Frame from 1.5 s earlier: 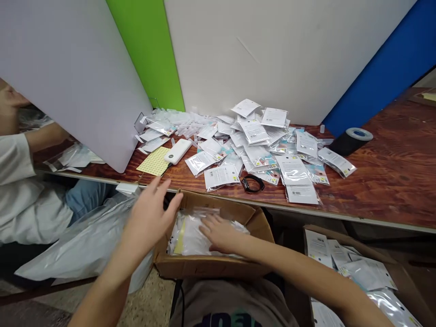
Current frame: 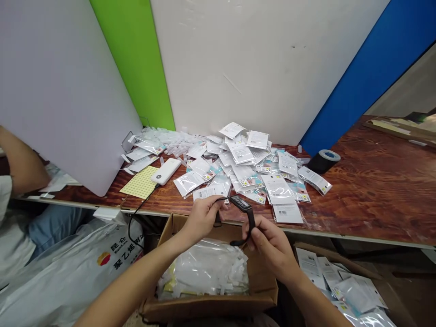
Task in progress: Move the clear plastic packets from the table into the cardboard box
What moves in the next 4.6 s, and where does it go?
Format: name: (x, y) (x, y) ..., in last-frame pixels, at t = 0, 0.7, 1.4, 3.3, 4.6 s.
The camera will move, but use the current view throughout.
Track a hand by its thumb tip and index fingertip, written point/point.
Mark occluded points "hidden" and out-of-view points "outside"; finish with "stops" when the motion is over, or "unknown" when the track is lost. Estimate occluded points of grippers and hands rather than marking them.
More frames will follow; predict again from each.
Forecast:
black smartwatch: (241, 211) (226, 211) (231, 212) (217, 221) (194, 240)
right hand: (250, 226)/(244, 234) (234, 226)/(227, 226) (228, 229)/(222, 223) (223, 248)/(219, 260) (202, 257)/(215, 276)

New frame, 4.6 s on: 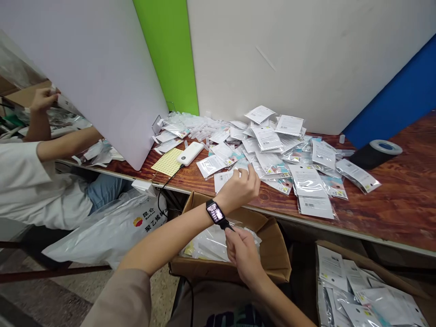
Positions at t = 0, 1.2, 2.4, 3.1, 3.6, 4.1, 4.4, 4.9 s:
black smartwatch: (216, 213) (224, 217) (196, 248) (197, 258) (200, 246) (194, 238) (192, 239) (191, 231)
left hand: (253, 181)/(253, 171) (272, 186)/(269, 187) (206, 155)/(220, 150) (211, 165)/(224, 157) (214, 164)/(222, 157) (194, 160)/(194, 153) (198, 162)/(197, 156) (239, 194)/(245, 195)
right hand: (224, 227)/(234, 246) (230, 228)/(233, 244) (210, 257)/(216, 268) (213, 265)/(221, 268) (209, 251)/(216, 247) (206, 245)/(206, 245) (211, 240)/(207, 245) (235, 190)/(229, 178)

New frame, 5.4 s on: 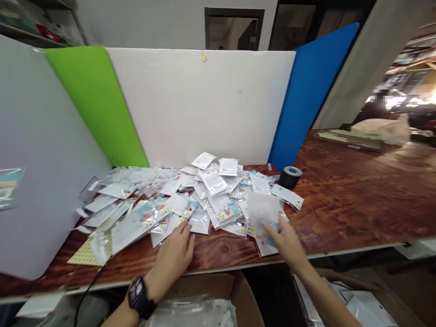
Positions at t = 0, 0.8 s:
black smartwatch: (140, 297) (232, 267)
left hand: (192, 234)/(195, 228) (265, 225)/(264, 219)

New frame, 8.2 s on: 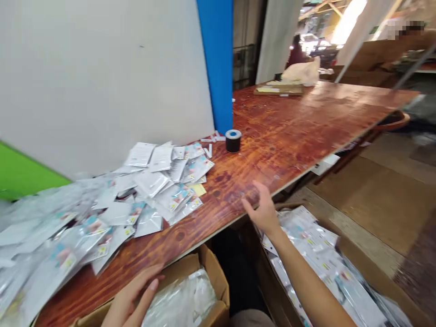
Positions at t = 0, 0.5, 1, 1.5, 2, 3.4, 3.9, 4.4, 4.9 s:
black smartwatch: hidden (134, 277) (151, 244) (141, 258) (100, 306) (275, 285) (281, 288) (253, 255) (100, 321)
second bunch of clear plastic packets: hidden hidden hidden (158, 172) (176, 158) (330, 287) (340, 294) hidden hidden
left hand: (155, 284)/(159, 270) (173, 220)/(162, 198) (180, 210)/(166, 190) (158, 213)/(165, 199) (148, 225)/(160, 206) (302, 286)/(300, 276) (306, 295)/(306, 287) (290, 260)/(289, 254) (164, 236)/(168, 222)
right hand: (244, 199)/(251, 182) (193, 179)/(179, 170) (174, 176)/(156, 174) (176, 175)/(163, 176) (202, 169)/(184, 166) (316, 296)/(329, 278) (307, 291)/(314, 276) (307, 247)/(321, 237) (286, 218)/(299, 201)

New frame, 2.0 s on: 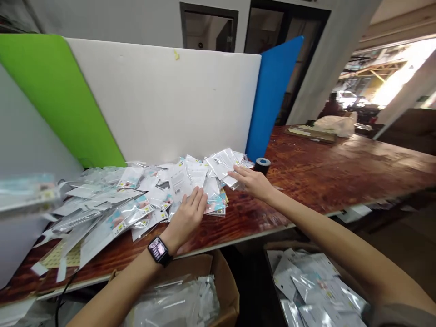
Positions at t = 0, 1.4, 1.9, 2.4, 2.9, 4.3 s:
black smartwatch: (159, 251) outside outside (268, 278) (156, 262) (175, 178)
second bunch of clear plastic packets: (223, 166) outside outside hidden hidden hidden
left hand: (198, 208)/(206, 197) outside outside (308, 298)/(306, 292) (200, 223)/(203, 214) (193, 162)/(190, 163)
right hand: (241, 180)/(228, 174) outside outside (328, 299)/(347, 294) (308, 251)/(324, 239) (210, 170)/(209, 158)

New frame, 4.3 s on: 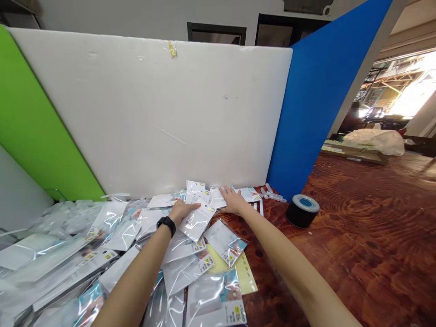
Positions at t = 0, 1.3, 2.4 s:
black smartwatch: (166, 225) outside hidden
stack of clear plastic packets: (198, 218) (136, 287) hidden
small bunch of clear plastic packets: (218, 197) (216, 225) (228, 199)
left hand: (195, 199)/(191, 199) (128, 279)/(132, 266) unknown
right hand: (220, 208)/(219, 189) (229, 236)/(227, 215) (222, 215)/(224, 201)

